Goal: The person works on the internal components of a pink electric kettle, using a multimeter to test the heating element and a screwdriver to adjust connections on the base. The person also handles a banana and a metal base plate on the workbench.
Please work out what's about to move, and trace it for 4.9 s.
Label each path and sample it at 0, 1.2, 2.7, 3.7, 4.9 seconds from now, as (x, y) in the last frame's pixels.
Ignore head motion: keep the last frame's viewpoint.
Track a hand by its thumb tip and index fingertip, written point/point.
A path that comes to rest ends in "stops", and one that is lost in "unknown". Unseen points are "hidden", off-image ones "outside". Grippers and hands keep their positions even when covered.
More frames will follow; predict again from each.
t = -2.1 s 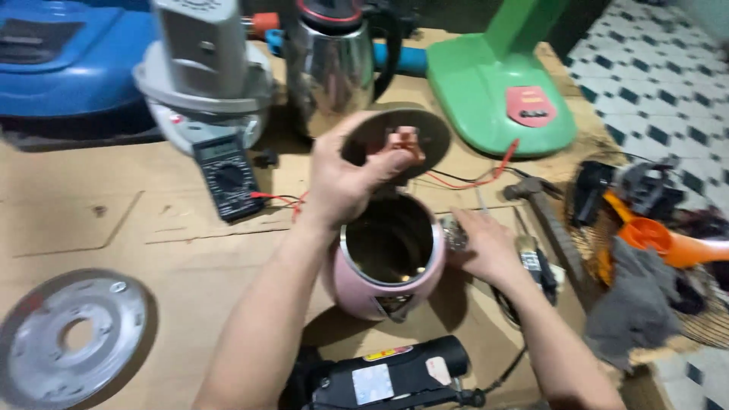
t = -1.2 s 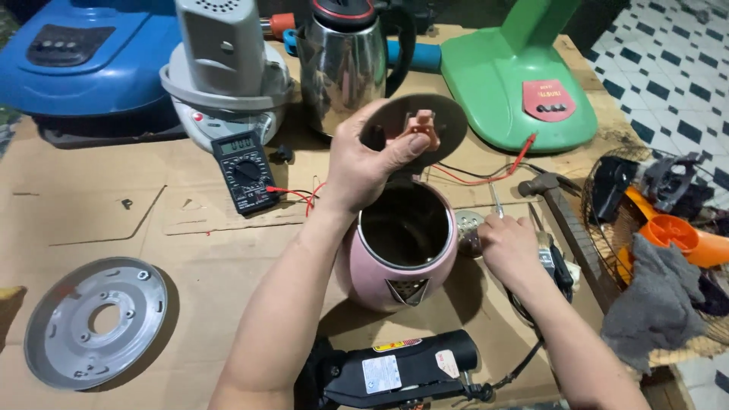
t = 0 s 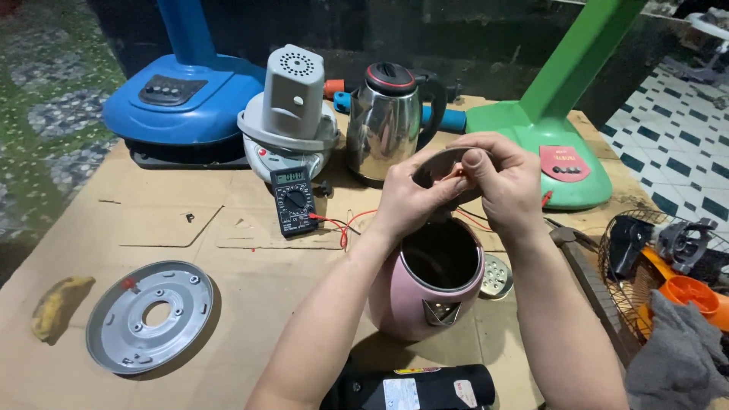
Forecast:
pink electric kettle: (428, 271) (443, 269) (430, 270) (424, 266) (436, 265)
paintbrush with pale blue handle: (568, 310) (568, 310) (568, 310) (568, 310) (590, 335)
left hand: (464, 175)/(453, 164) (473, 180)/(464, 161) (462, 175)/(451, 160) (451, 172)/(440, 154) (448, 163)/(437, 150)
right hand: (467, 147)/(459, 141) (512, 258)/(527, 247) (465, 144)/(460, 142) (545, 186)/(533, 141) (610, 374)/(619, 359)

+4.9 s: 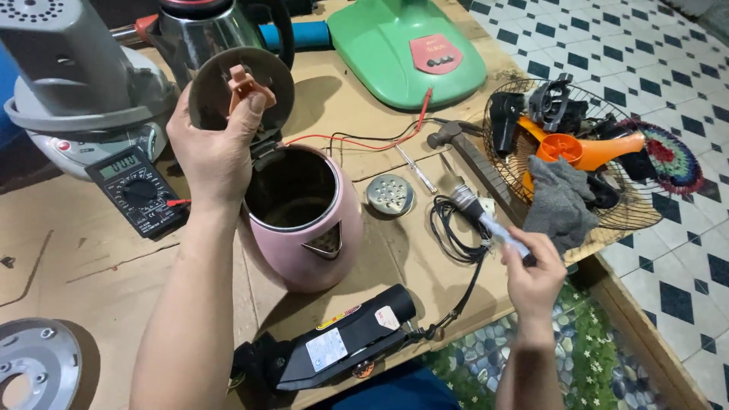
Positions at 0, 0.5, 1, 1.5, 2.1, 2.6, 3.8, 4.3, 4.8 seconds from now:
pink electric kettle: (301, 216) (299, 216) (298, 221) (294, 227) (289, 229) (293, 226) (295, 222) (299, 222) (301, 220)
clear-handled tester screwdriver: (417, 171) (417, 171) (410, 172) (428, 167) (386, 177) (241, 213) (243, 194) (272, 189) (308, 172)
paintbrush with pale blue handle: (483, 218) (415, 258) stops
left hand: (264, 90)/(247, 76) (263, 90)/(248, 76) (261, 95)/(242, 80) (248, 98)/(238, 77) (235, 99)/(230, 79) (266, 85)/(247, 77) (280, 85)/(272, 73) stops
right hand: (506, 244)/(510, 228) (471, 245)/(469, 235) (432, 185)/(432, 176) (439, 147)/(437, 141) (418, 159)/(419, 148) (321, 193)/(326, 178) (324, 178)/(340, 153) (352, 175)/(332, 160) (332, 162)/(353, 144)

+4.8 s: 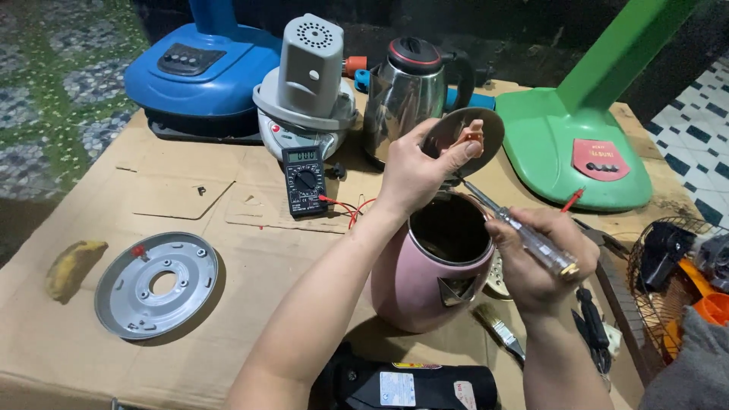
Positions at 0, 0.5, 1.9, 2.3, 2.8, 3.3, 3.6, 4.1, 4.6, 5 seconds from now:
clear-handled tester screwdriver: (518, 228) (529, 248) (500, 229) (500, 228) (511, 212) (510, 205) (517, 212) (508, 210) (501, 203) (494, 194)
right hand: (489, 222)/(515, 214) (516, 257)/(519, 228) (510, 250)/(504, 218) (510, 248)/(504, 217) (525, 221)/(505, 204) (520, 212)/(517, 198) (510, 236)/(523, 195) (520, 221)/(513, 209) (514, 215)/(509, 197) (532, 196)/(512, 190)

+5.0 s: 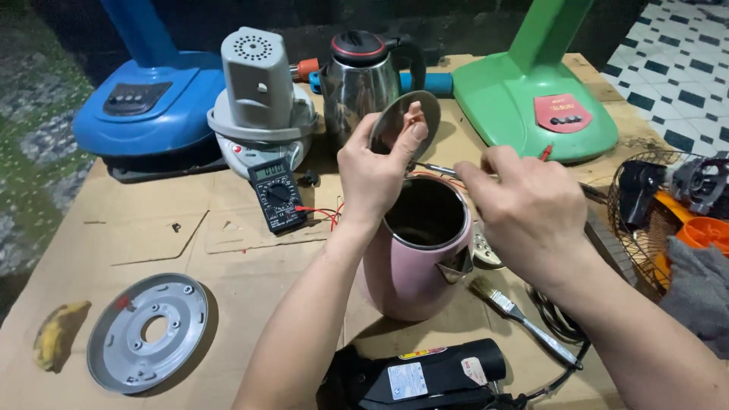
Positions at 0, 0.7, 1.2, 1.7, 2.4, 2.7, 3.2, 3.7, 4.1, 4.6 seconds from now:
clear-handled tester screwdriver: (453, 174) (453, 179) (449, 177) (442, 178) (438, 183) (443, 184) (450, 179) (447, 179) (453, 181) (457, 174)
left hand: (421, 125)/(410, 121) (418, 124)/(407, 124) (428, 122)/(407, 124) (424, 125)/(404, 124) (423, 125)/(401, 122) (418, 127)/(395, 120) (422, 127)/(399, 117) (426, 127)/(404, 117) (428, 125)/(406, 115) (429, 119)/(408, 110)
right hand: (489, 169)/(469, 167) (463, 187)/(461, 179) (476, 193)/(464, 183) (471, 198)/(456, 189) (459, 216)/(457, 199) (470, 203)/(467, 198) (482, 189)/(480, 189) (486, 189)/(478, 194) (478, 188)/(476, 188) (470, 186)/(478, 189)

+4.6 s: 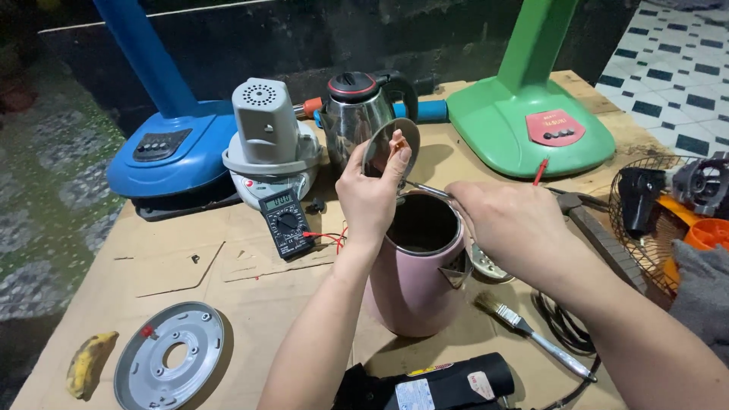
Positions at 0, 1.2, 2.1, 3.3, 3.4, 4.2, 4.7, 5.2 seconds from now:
pink electric kettle: (418, 260) (415, 264) (414, 266) (410, 270) (412, 270) (408, 266) (405, 277) (416, 289)
clear-handled tester screwdriver: (442, 194) (454, 190) (439, 183) (441, 205) (438, 200) (427, 197) (456, 189) (501, 204)
left hand: (410, 147)/(391, 140) (410, 154)/(407, 144) (413, 147)/(402, 139) (413, 146)/(401, 141) (416, 147)/(403, 142) (406, 144)/(395, 140) (392, 170)/(403, 167) (400, 188)/(405, 177)
right hand: (454, 204)/(463, 206) (466, 191)/(456, 182) (462, 194)/(452, 191) (458, 223)/(451, 211) (451, 217)/(443, 207) (446, 217)/(430, 206) (482, 207)/(468, 196) (507, 215)/(512, 198)

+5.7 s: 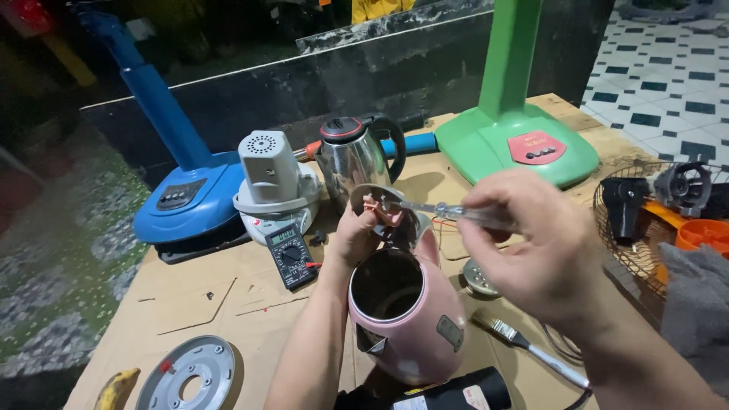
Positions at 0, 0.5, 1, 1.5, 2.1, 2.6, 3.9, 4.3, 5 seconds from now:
pink electric kettle: (406, 307) (405, 308) (403, 308) (403, 305) (404, 309) (417, 298) (404, 317) (415, 310) (394, 309)
clear-handled tester screwdriver: (453, 212) (431, 230) (412, 226) (417, 227) (497, 209) (401, 199) (375, 244) (462, 209) (467, 219)
left hand: (374, 215)/(389, 199) (375, 214)/(389, 206) (380, 216)/(393, 203) (384, 210)/(394, 194) (411, 201)/(412, 192) (426, 186)/(412, 185) (431, 188)/(422, 195) (432, 199)/(423, 192) (386, 194)/(396, 208)
right hand: (462, 217)/(468, 208) (465, 245)/(446, 252) (425, 253)/(418, 250) (438, 251)/(420, 252) (510, 208)/(554, 179) (386, 195)/(375, 176) (368, 234)/(362, 232) (448, 213)/(448, 209) (493, 227)/(492, 221)

